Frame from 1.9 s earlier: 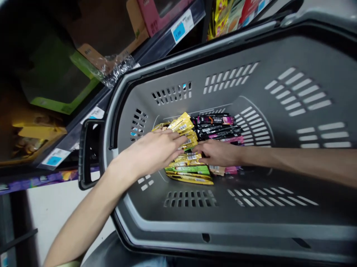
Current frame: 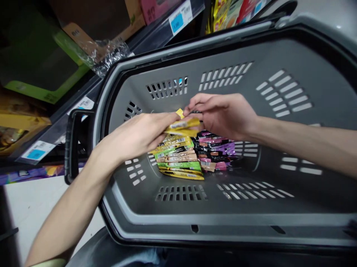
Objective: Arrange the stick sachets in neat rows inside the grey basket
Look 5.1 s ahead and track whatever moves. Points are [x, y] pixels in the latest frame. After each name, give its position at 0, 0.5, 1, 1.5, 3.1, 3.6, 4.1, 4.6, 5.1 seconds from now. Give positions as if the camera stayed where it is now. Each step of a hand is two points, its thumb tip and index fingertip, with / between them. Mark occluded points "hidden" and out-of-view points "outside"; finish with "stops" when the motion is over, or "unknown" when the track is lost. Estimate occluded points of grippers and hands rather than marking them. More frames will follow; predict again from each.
yellow milk tea stick sachet: [177, 126] [159, 133] [170, 103] [166, 115] [152, 123] [153, 123] [153, 121] [171, 117] [183, 108]
yellow milk tea stick sachet: [184, 131] [171, 126] [200, 96] [189, 107] hidden hidden [230, 110] [208, 106] [227, 96]
left hand: [167, 133]/[175, 129] [184, 137]/[191, 138] [168, 105]/[162, 61] [172, 112]/[174, 87] [153, 119]/[157, 90] [154, 120]/[159, 89] [154, 113]/[152, 83] [168, 120]/[174, 115] [169, 129]/[171, 115]
right hand: [193, 110]/[192, 111] [183, 160]/[181, 159] [180, 141]/[178, 130] [177, 137]/[171, 128] unknown

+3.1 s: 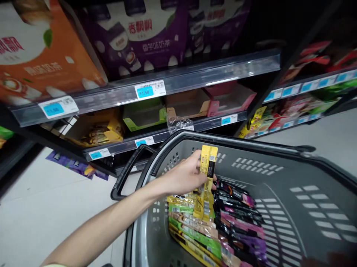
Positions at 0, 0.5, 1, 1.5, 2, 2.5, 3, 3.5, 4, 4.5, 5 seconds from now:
yellow milk tea stick sachet: [205, 180] [207, 181] [207, 179] [225, 185] [235, 183] [233, 181] [232, 181] [231, 181] [231, 180] [232, 181] [243, 187]
yellow milk tea stick sachet: hidden hidden [279, 206] [260, 193] [280, 195] [275, 195] [277, 195] [277, 195] [278, 193] [285, 190] [290, 191]
left hand: [208, 179]/[217, 160] [211, 181]/[220, 160] [212, 176]/[214, 153] [224, 187]/[226, 184] [219, 194]/[220, 181] [215, 189]/[219, 178] [206, 188]/[221, 177] [206, 187]/[220, 174] [204, 185]/[220, 174] [206, 174]/[218, 173] [220, 175]/[218, 182]

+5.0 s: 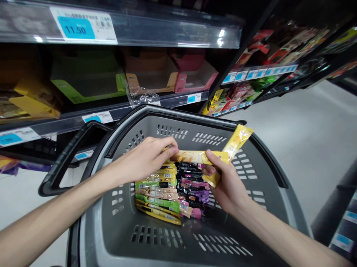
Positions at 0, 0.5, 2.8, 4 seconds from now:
yellow milk tea stick sachet: [197, 157] [189, 158] hidden hidden
yellow milk tea stick sachet: [228, 155] [222, 151] [215, 154] [205, 152]
left hand: [180, 149]/[178, 156] [179, 165]/[172, 173] outside [197, 158]/[211, 124]
right hand: [207, 152]/[213, 161] [203, 157]/[207, 156] [210, 153]/[202, 154] [200, 152]/[193, 170]

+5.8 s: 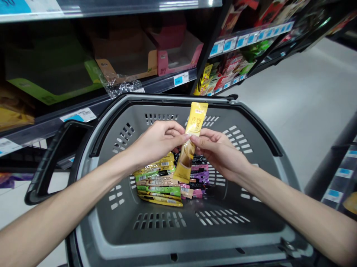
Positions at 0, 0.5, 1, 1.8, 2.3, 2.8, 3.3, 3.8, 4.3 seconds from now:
yellow milk tea stick sachet: [190, 142] [188, 144] [190, 141] [188, 144] [192, 150] [191, 149] [188, 143] [189, 146] [192, 148]
left hand: [194, 139]/[189, 140] [194, 141]/[186, 142] [194, 149]/[185, 149] [199, 155]/[191, 140] [201, 158]/[197, 146] [206, 153]/[196, 138] [199, 139]/[189, 144] [199, 144]/[189, 147] [195, 141]/[181, 151]
right hand: [190, 139]/[193, 138] [192, 136]/[193, 134] [193, 134]/[191, 133] [188, 138]/[187, 148] [184, 145]/[193, 164] [185, 140]/[193, 160] [190, 146]/[194, 154] [190, 139]/[192, 155] [192, 138]/[198, 156]

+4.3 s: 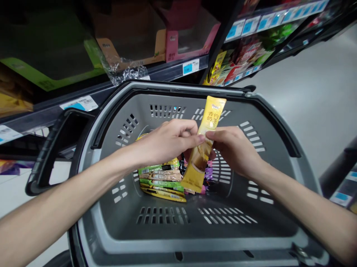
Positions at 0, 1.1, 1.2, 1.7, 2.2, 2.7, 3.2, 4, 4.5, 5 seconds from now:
yellow milk tea stick sachet: [204, 144] [202, 142] [202, 142] [198, 129] [193, 141] [192, 147] [191, 150] [188, 137] [194, 144] [193, 146]
left hand: [208, 137]/[191, 146] [202, 136]/[195, 142] [203, 132]/[195, 136] [201, 141]/[194, 133] [203, 132]/[196, 140] [201, 140]/[197, 142] [196, 132]/[193, 140] [176, 133]/[181, 132] [182, 138]/[187, 140] [189, 138]/[189, 136]
right hand: [203, 133]/[209, 153] [206, 134]/[216, 149] [206, 134]/[215, 149] [203, 129]/[204, 135] [202, 130]/[215, 130] [199, 135]/[206, 130] [200, 134]/[213, 134] [190, 144]/[195, 145] [185, 151]/[189, 148] [183, 154]/[187, 150]

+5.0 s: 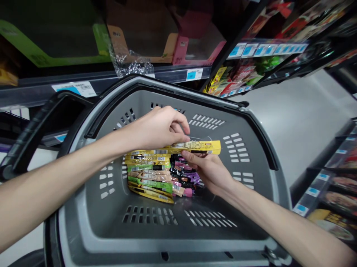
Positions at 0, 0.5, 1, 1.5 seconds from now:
left hand: [188, 139]/[187, 138] [186, 142]/[186, 140] [182, 146]/[181, 144] [177, 143]/[182, 139]
right hand: [181, 154]/[183, 151] [181, 154]/[180, 150] [178, 156]/[185, 162] [179, 155]/[182, 157]

